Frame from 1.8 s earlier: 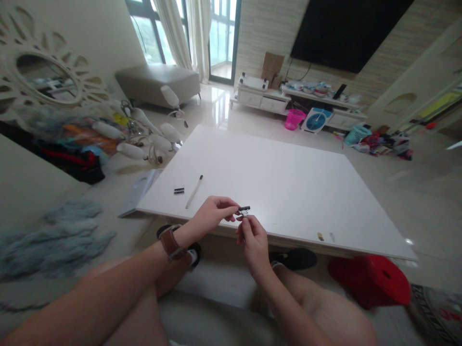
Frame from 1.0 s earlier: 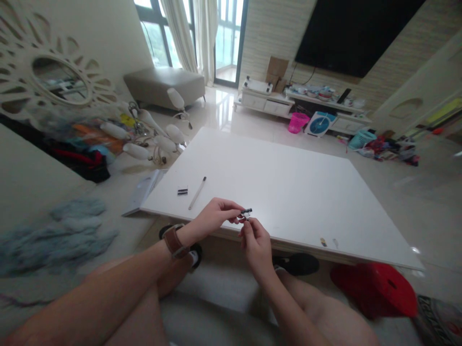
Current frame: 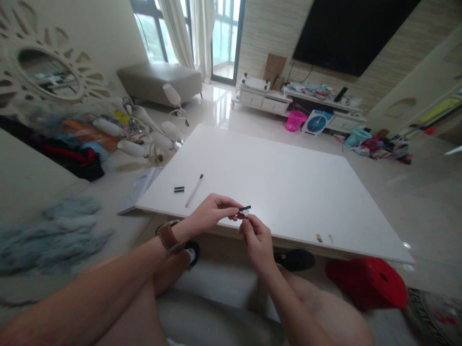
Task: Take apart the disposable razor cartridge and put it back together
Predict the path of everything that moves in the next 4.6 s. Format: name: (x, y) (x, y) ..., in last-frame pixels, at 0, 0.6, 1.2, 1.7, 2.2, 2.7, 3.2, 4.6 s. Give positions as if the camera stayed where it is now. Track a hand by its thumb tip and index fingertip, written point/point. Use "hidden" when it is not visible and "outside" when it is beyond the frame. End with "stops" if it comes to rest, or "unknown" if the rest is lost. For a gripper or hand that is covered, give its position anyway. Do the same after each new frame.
razor handle with chrome head: (246, 219) (249, 222) (254, 219) (246, 230) (252, 235) (267, 253) (269, 263) (265, 253)
black razor cartridge with green strip: (245, 209) (247, 210) (250, 208) (242, 209) (244, 220) (256, 250) (259, 258) (255, 244)
left hand: (242, 212)/(246, 211) (243, 216)/(246, 215) (242, 210)/(246, 202) (244, 218)/(249, 202) (246, 241)/(250, 202) (257, 273)/(258, 222) (260, 286)/(261, 225) (261, 275)/(257, 216)
right hand: (243, 219)/(236, 221) (246, 223)/(240, 231) (250, 220)/(242, 218) (250, 214)/(242, 226) (253, 226)/(242, 236) (269, 252)/(256, 261) (273, 262)/(257, 265) (268, 256)/(250, 262)

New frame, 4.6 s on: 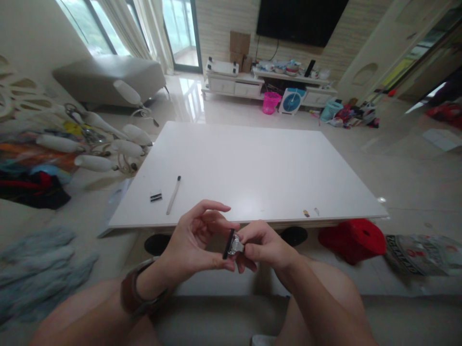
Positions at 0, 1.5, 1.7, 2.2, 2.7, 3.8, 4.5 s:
black razor cartridge with green strip: (228, 244) (229, 242) (230, 242) (235, 238) (230, 242) stops
left hand: (237, 276)/(228, 212) (237, 269)/(230, 213) (238, 270)/(229, 213) (234, 266)/(226, 209) (233, 269)/(228, 214) (233, 273)/(228, 214) (232, 276)/(229, 217)

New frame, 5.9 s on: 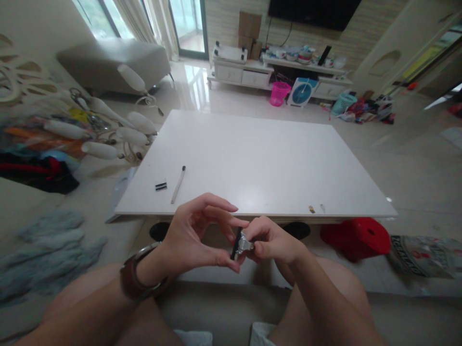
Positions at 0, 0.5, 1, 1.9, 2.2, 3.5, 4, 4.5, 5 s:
razor handle with chrome head: (252, 246) (246, 244) (249, 247) (243, 244) (247, 251) (248, 246) (277, 193) (244, 228) (239, 225)
black razor cartridge with green strip: (236, 243) (231, 242) (233, 245) (228, 239) (231, 247) (231, 244) (212, 212) (223, 216) (226, 219)
left hand: (239, 278)/(234, 213) (232, 266)/(235, 214) (235, 273)/(234, 220) (230, 264)/(229, 220) (231, 280)/(229, 224) (232, 275)/(225, 214) (215, 240)/(209, 185) (225, 239)/(220, 191) (228, 243)/(223, 196)
right hand: (255, 250)/(237, 262) (248, 247)/(236, 258) (252, 251)/(236, 262) (246, 246)/(232, 254) (250, 255)/(232, 264) (248, 248)/(236, 257) (281, 189)/(265, 198) (241, 227)/(228, 239) (237, 227)/(229, 241)

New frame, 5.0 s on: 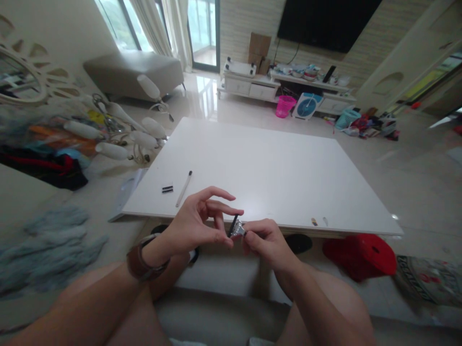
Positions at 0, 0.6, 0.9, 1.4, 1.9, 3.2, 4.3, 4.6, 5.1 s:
razor handle with chrome head: (245, 233) (244, 236) (243, 234) (246, 238) (251, 238) (254, 249) (253, 243) (250, 240) (246, 248)
black razor cartridge with green strip: (233, 226) (234, 231) (232, 228) (235, 235) (238, 233) (240, 243) (240, 232) (239, 232) (233, 240)
left hand: (235, 249)/(231, 203) (235, 246)/(236, 210) (235, 245)/(235, 214) (237, 248)/(241, 224) (240, 256)/(240, 218) (243, 274)/(243, 243) (243, 260)/(237, 223) (243, 258)/(238, 221) (233, 265)/(240, 226)
right hand: (243, 234)/(234, 247) (243, 237)/(237, 250) (242, 236)/(240, 255) (244, 243)/(242, 260) (250, 240)/(244, 257) (257, 252)/(239, 272) (257, 241)/(238, 258) (252, 241)/(236, 254) (247, 251)/(232, 264)

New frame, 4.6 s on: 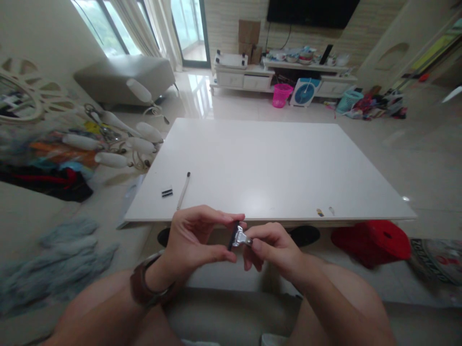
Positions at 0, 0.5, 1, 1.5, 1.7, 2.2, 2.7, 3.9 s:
razor handle with chrome head: (249, 241) (245, 249) (248, 250) (248, 254) (249, 256) (246, 248) (243, 250) (245, 235)
black razor cartridge with green strip: (233, 235) (229, 243) (230, 246) (231, 249) (232, 250) (230, 241) (228, 243) (232, 221)
left hand: (239, 264)/(232, 224) (230, 270)/(236, 228) (231, 271)/(235, 226) (232, 281)/(237, 229) (234, 286)/(238, 232) (225, 272)/(233, 222) (226, 269)/(235, 225) (224, 206)/(228, 210)
right hand: (250, 242)/(235, 256) (246, 254)/(232, 267) (246, 253)/(237, 268) (248, 259)/(233, 267) (249, 261)/(231, 268) (246, 252)/(228, 259) (242, 252)/(228, 259) (245, 228)/(231, 242)

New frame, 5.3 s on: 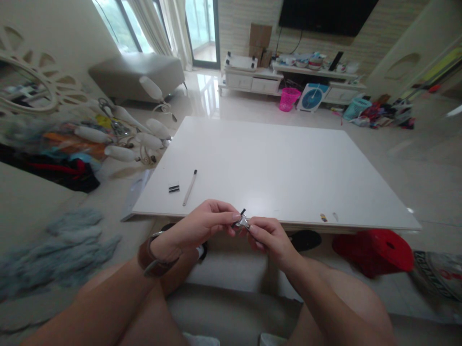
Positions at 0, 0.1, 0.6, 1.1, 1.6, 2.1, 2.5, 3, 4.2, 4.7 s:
razor handle with chrome head: (250, 227) (250, 227) (251, 227) (248, 232) (246, 232) (245, 231) (245, 223) (246, 220) (248, 220) (261, 212)
black razor cartridge with green strip: (240, 216) (241, 216) (241, 217) (246, 213) (245, 212) (246, 209) (242, 207) (238, 211) (228, 209) (239, 216)
left hand: (244, 218)/(242, 224) (243, 218)/(241, 225) (243, 215)/(242, 224) (246, 217)/(244, 227) (244, 219)/(242, 229) (246, 217)/(240, 229) (242, 212)/(240, 218) (241, 210)/(239, 219) (236, 206)/(237, 207) (242, 213)/(242, 208)
right hand: (248, 226)/(241, 239) (248, 226)/(241, 239) (250, 225)/(246, 241) (254, 214)/(239, 237) (249, 219)/(237, 238) (246, 215)/(235, 240) (246, 214)/(240, 230) (244, 222)/(238, 233) (247, 212)/(242, 224) (245, 211)/(249, 207)

